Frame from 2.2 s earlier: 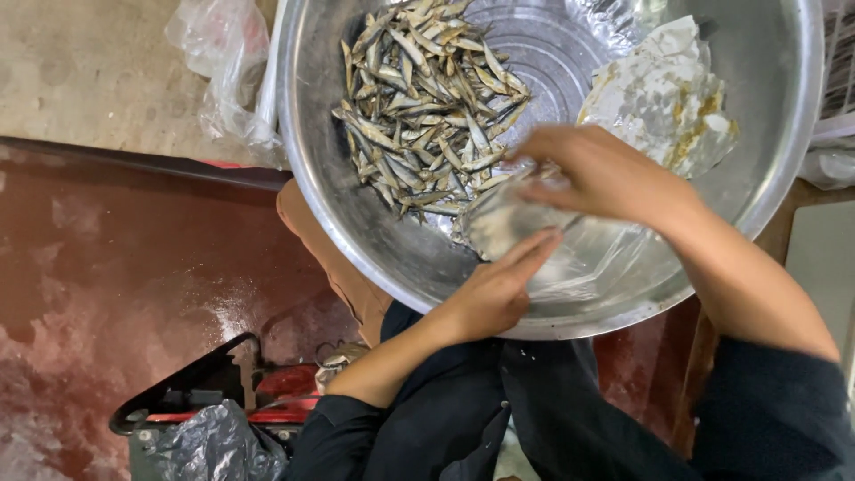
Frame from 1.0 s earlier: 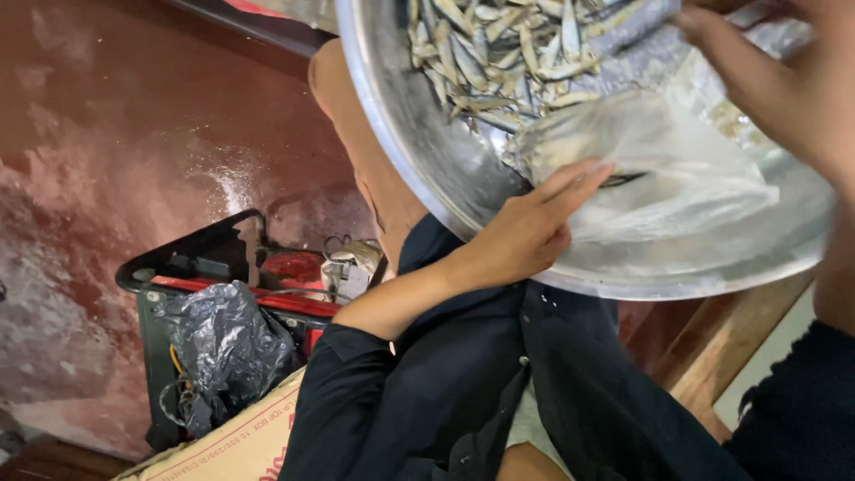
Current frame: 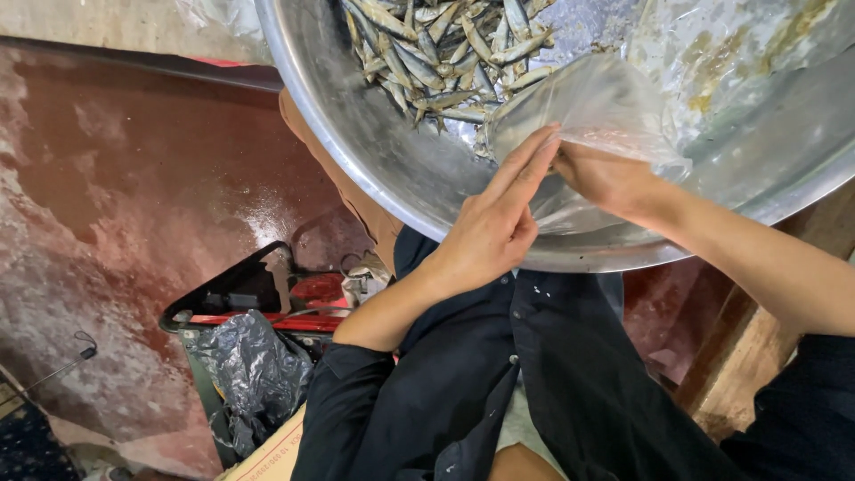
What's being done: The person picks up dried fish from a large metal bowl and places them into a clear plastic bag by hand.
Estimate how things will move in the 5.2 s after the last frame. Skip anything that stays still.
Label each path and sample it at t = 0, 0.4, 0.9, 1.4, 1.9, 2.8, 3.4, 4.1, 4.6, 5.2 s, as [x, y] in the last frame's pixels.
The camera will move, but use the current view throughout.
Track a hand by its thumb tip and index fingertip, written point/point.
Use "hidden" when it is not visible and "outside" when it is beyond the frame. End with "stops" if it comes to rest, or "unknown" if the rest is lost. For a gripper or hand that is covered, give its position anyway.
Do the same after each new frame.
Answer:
clear plastic bag: [585, 134] [587, 131] [587, 136] [569, 142] [550, 157] [581, 134] [592, 127] [584, 127] [544, 134] [538, 146]
left hand: [525, 210]/[554, 140] [526, 204]/[551, 124] [528, 204]/[554, 129] [529, 214]/[552, 130] [550, 218]/[598, 160] [503, 191]/[528, 110] [516, 188]/[545, 107] [521, 189]/[549, 109] [519, 202]/[556, 128] [514, 215]/[565, 157]
right hand: [541, 154]/[541, 157] [532, 162]/[528, 149] [537, 161]/[525, 134] [551, 188]/[533, 134] [415, 53]/[398, 20] outside [552, 135]/[541, 137] [552, 136]/[555, 146] [572, 196]/[526, 175] [470, 32]/[494, 32]

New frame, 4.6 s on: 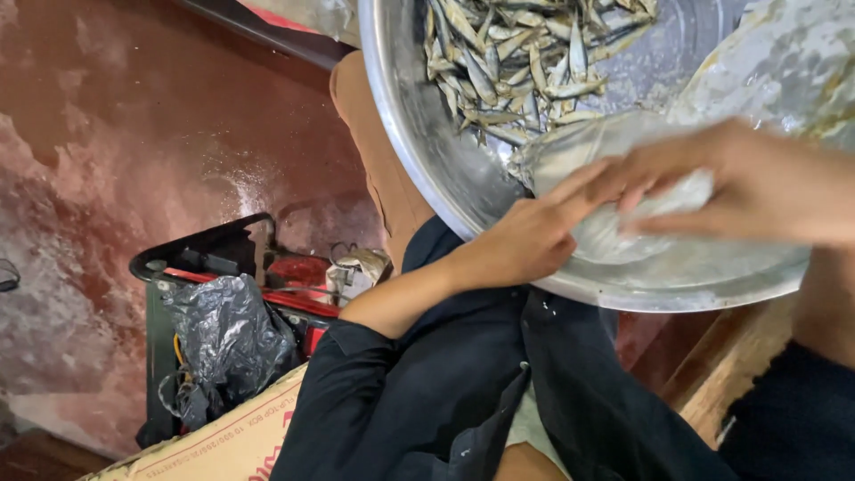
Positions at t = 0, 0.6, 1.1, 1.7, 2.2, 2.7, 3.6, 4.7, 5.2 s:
clear plastic bag: [608, 174] [595, 183] [594, 191] [621, 174] [615, 159] [632, 164] [621, 165] [647, 177] [651, 167]
small dried fish: hidden hidden [555, 25] [631, 197] hidden hidden hidden hidden hidden
left hand: [562, 231]/[626, 170] [553, 242]/[620, 200] [560, 246]/[630, 204] [555, 242]/[606, 171] [552, 238]/[608, 177] [555, 236]/[618, 181] [560, 225]/[613, 144] [576, 151]/[621, 81] outside
right hand: [634, 236]/[591, 206] [530, 64]/[553, 70] [524, 68]/[553, 74] [644, 218]/[639, 197] [584, 205]/[580, 180] [590, 231]/[600, 168] [618, 193]/[643, 195] [729, 210]/[738, 149] [729, 207]/[754, 127]

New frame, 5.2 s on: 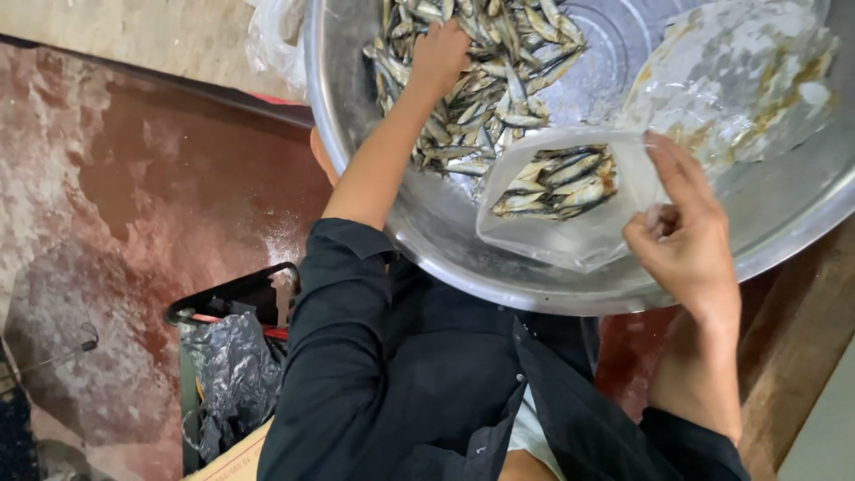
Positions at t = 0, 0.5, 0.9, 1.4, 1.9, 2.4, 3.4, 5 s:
clear plastic bag: [568, 191] [552, 190] [554, 194] [551, 188] [546, 191] [545, 189] [548, 177] [552, 179]
small dried fish: hidden [493, 50] [547, 127] [590, 187] hidden hidden hidden hidden
left hand: [457, 56]/[458, 50] [482, 68]/[519, 53] [549, 201]/[550, 215] [597, 185]/[601, 208] [531, 195]/[560, 192] [520, 128]/[586, 107] [577, 96]/[594, 92] [473, 19]/[472, 22]
right hand: [645, 218]/[643, 146] [602, 222]/[606, 191] [632, 225]/[625, 170] [630, 217]/[619, 161] [600, 212]/[605, 186] [603, 221]/[608, 160] [599, 223]/[632, 151] [595, 224]/[609, 176]

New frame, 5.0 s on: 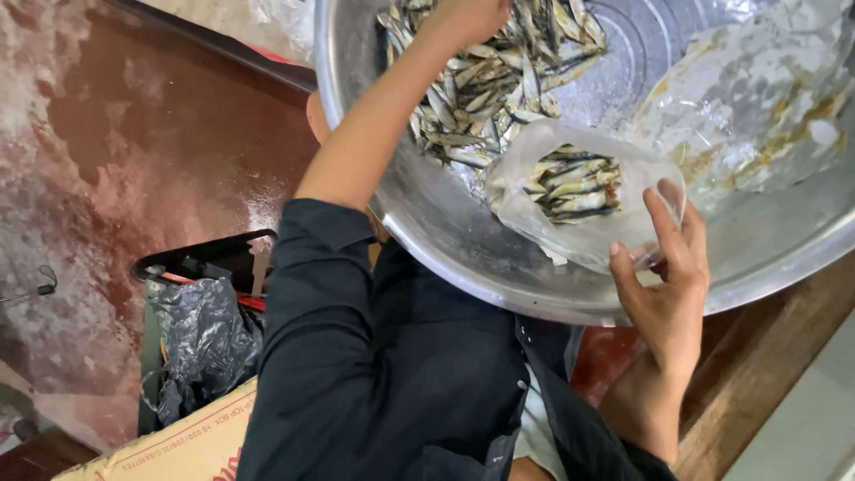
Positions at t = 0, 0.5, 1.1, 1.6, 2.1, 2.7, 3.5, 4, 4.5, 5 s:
clear plastic bag: [584, 191] [581, 187] [579, 194] [576, 196] [584, 218] [546, 200] [567, 213] [591, 206] [574, 209] [587, 215]
small dried fish: hidden hidden hidden hidden outside hidden hidden [583, 212] [591, 208] [601, 204]
left hand: [511, 5]/[509, 8] [479, 24]/[480, 36] [468, 32]/[454, 31] [479, 49]/[491, 53] outside [637, 272]/[664, 282] [547, 229]/[540, 230] [573, 219]/[559, 216] [538, 231]/[502, 242] [511, 241]/[540, 207]
right hand: [621, 243]/[648, 197] [619, 243]/[648, 200] [616, 245]/[643, 199] [632, 264]/[659, 218] [625, 263]/[651, 216] [614, 274]/[645, 246] [670, 228]/[668, 227] [602, 243]/[583, 230] [577, 242]/[579, 229] [557, 210]/[570, 207]

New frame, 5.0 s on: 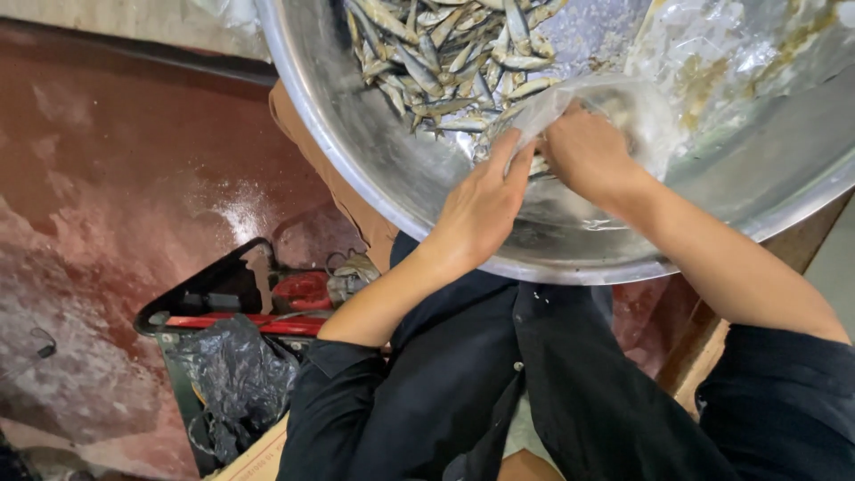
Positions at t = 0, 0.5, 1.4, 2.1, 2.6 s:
left hand: [506, 194]/[531, 146] [521, 194]/[548, 119] [523, 186]/[568, 111] [528, 195]/[583, 124] [528, 183]/[577, 107]
right hand: [546, 142]/[559, 135] [590, 116]/[593, 131] [549, 141]/[557, 140] [642, 128]/[620, 103] [641, 160]/[621, 110]

